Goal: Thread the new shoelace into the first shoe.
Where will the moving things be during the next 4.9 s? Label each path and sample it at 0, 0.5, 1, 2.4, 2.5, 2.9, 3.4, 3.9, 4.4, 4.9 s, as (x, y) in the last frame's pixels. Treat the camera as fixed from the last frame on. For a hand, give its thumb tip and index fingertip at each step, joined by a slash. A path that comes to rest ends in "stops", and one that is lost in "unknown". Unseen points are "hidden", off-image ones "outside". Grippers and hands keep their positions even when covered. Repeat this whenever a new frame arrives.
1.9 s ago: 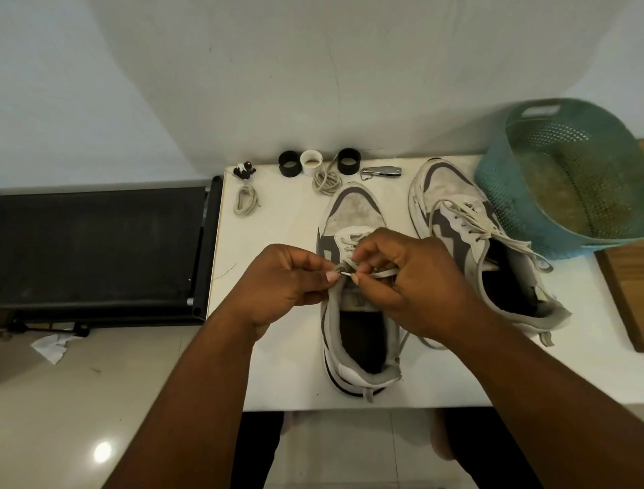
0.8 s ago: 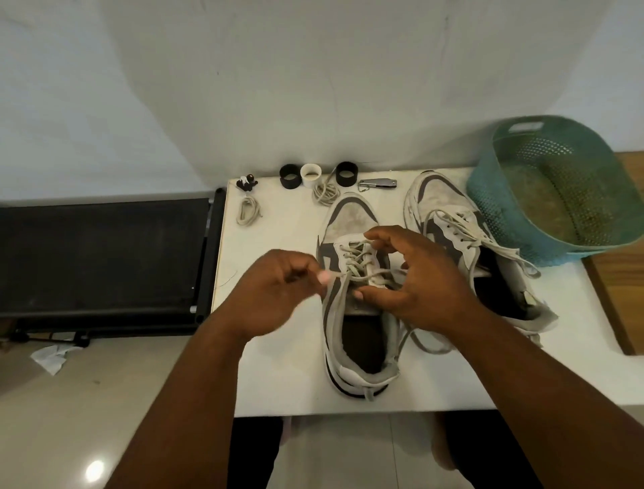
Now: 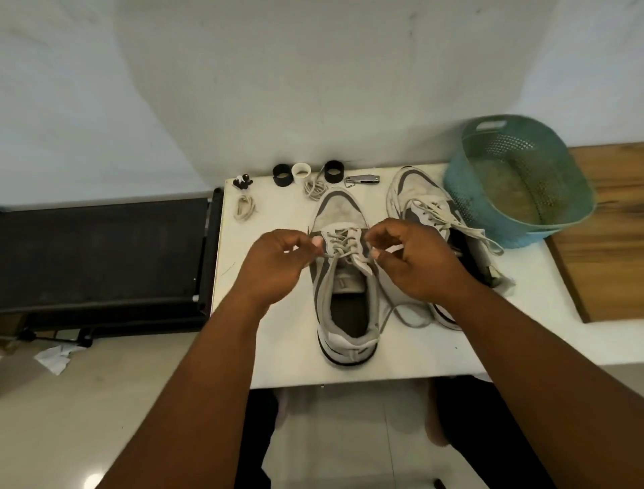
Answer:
new grey shoelace: (344, 248) (344, 249) (344, 244) (353, 75) (354, 80) (358, 66) (367, 91) (357, 153) (364, 222) (343, 232)
left hand: (318, 236)/(323, 252) (310, 248)/(302, 259) (317, 194)/(329, 159) unknown
right hand: (373, 251)/(365, 243) (386, 315)/(381, 309) (376, 159)/(375, 164) unknown

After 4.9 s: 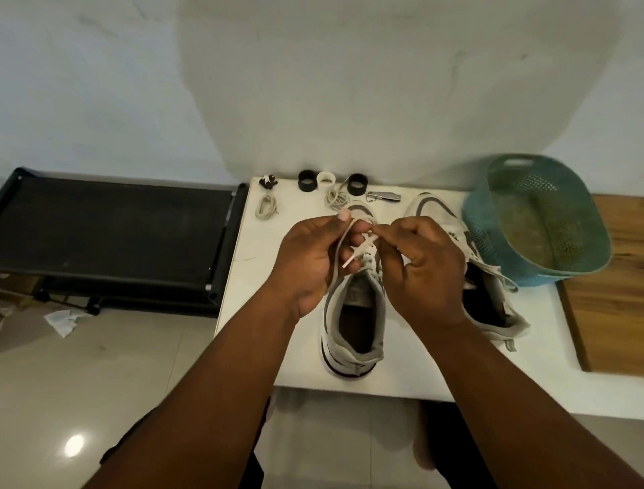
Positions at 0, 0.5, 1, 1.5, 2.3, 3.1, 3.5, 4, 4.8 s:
new grey shoelace: (362, 250) (363, 255) (357, 278) (360, 279) (361, 262) (363, 263) (361, 270) (367, 269) (371, 246)
left hand: (348, 216)/(370, 223) (346, 226)/(356, 228) (292, 265)/(282, 268) (340, 281)/(336, 276) (347, 273)/(339, 280) (346, 262)/(343, 271) (328, 263)/(318, 280) (357, 233)/(357, 245) (361, 227)/(380, 220)
right hand: (386, 234)/(378, 222) (377, 236)/(370, 225) (407, 266)/(408, 269) (372, 303)/(380, 277) (387, 264)/(402, 267) (380, 265)/(383, 270) (395, 287)/(408, 294) (413, 319)/(406, 312) (385, 226)/(375, 203)

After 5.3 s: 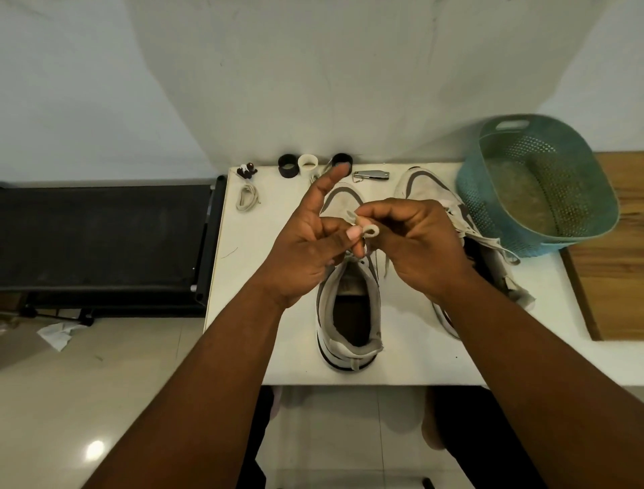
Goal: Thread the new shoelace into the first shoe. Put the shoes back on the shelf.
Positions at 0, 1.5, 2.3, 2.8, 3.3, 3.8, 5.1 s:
white and grey sneaker: (348, 280) (348, 280) (348, 280) (348, 280) (348, 280) (346, 279) (329, 266)
white and grey sneaker: (465, 247) (465, 247) (465, 247) (465, 247) (465, 247) (463, 266) (404, 285)
new grey shoelace: (360, 234) (356, 237) (350, 234) (350, 238) (348, 243) (79, 210) (79, 210)
left hand: (356, 228)/(347, 170) (338, 224)/(346, 219) (291, 230)/(299, 245) (290, 230)/(287, 226) (284, 261)/(280, 271) (358, 300)/(318, 249) (332, 276)/(286, 239)
right hand: (359, 223)/(350, 211) (376, 223)/(374, 215) (442, 234)/(439, 238) (453, 237)/(448, 230) (424, 266)/(421, 264) (431, 265)/(449, 248) (414, 252)/(419, 248)

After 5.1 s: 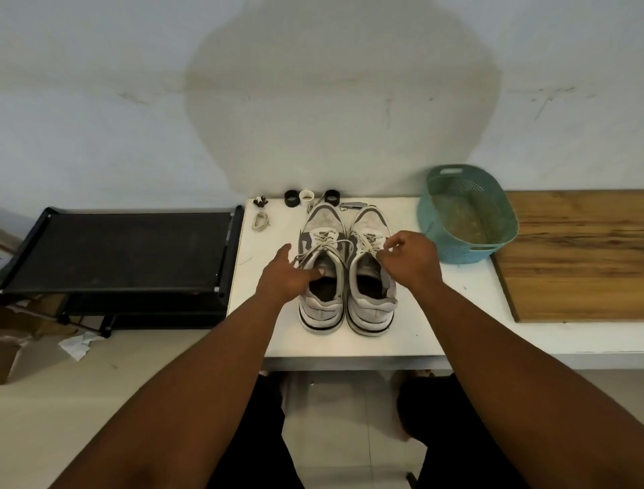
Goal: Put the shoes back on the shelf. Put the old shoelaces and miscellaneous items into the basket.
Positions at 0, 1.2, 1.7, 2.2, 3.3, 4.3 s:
white and grey sneaker: (322, 268) (171, 223) (135, 245) (144, 257) (142, 243) (142, 243)
white and grey sneaker: (370, 270) (219, 222) (168, 240) (179, 252) (185, 249) (185, 249)
coiled old shoelace: (261, 221) (261, 221) (261, 221) (261, 221) (258, 221) (342, 159)
left hand: (324, 271)/(290, 248) (155, 236)/(152, 210) (116, 259)/(113, 236) (127, 255)/(130, 248) (245, 210)/(241, 218) (336, 159)/(333, 152)
right hand: (379, 252)/(382, 250) (245, 230)/(251, 192) (186, 252)/(195, 221) (190, 258)/(194, 248) (267, 208)/(272, 207) (350, 162)/(355, 164)

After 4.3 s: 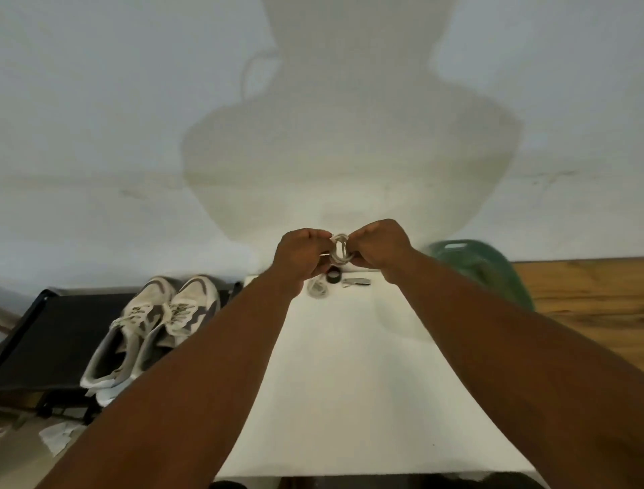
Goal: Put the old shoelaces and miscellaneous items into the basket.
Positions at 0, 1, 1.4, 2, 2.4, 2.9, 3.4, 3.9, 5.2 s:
coiled old shoelace: (340, 249) (459, 283) stops
bundled old shoelace: (318, 288) (318, 288) (318, 288) (316, 290) (315, 292) (319, 287) (365, 275) (465, 275) (461, 287)
left hand: (335, 249)/(331, 242) (446, 280)/(430, 269) (396, 273)/(383, 276) (288, 290)/(292, 294) (304, 286)/(300, 300) (322, 281)/(317, 302) (359, 274)/(362, 282) (455, 251)/(445, 271) (303, 285)/(296, 276)
right hand: (349, 253)/(354, 254) (465, 272)/(467, 272) (409, 226)/(411, 224) (304, 272)/(321, 284) (313, 287)/(326, 286) (317, 286)/(321, 293) (364, 282)/(366, 276) (465, 285)/(473, 282) (328, 278)/(327, 275)

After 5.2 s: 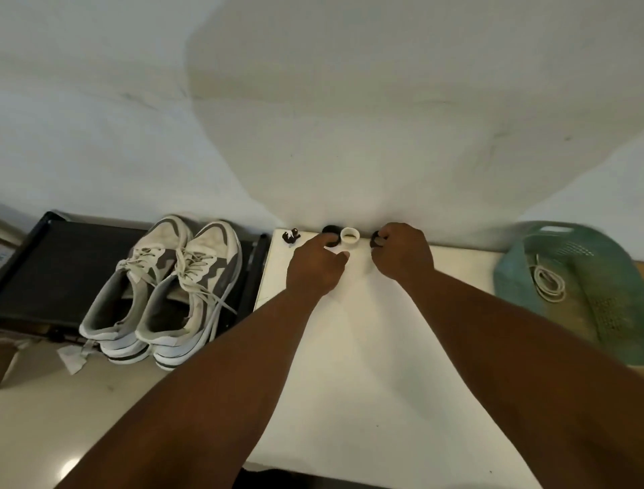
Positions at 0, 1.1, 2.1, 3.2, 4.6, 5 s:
white tape roll: (349, 237) (586, 283) (543, 316) (543, 316) hidden hidden
black tape roll: (377, 239) (597, 289) (568, 318) (568, 318) hidden hidden
black tape roll: (331, 234) (331, 234) (331, 234) (365, 234) (589, 350) hidden
small black and white figurine: (291, 236) (291, 236) (291, 236) (340, 235) (566, 347) hidden
left hand: (345, 251)/(337, 238) (592, 297)/(581, 286) (552, 273)/(545, 237) (349, 236)/(343, 234) (586, 346)/(563, 317) (472, 256)/(457, 242)
right hand: (378, 247)/(376, 242) (606, 304)/(618, 292) (580, 258)/(581, 248) (364, 244)/(366, 229) (583, 329)/(592, 319) (487, 243)/(478, 236)

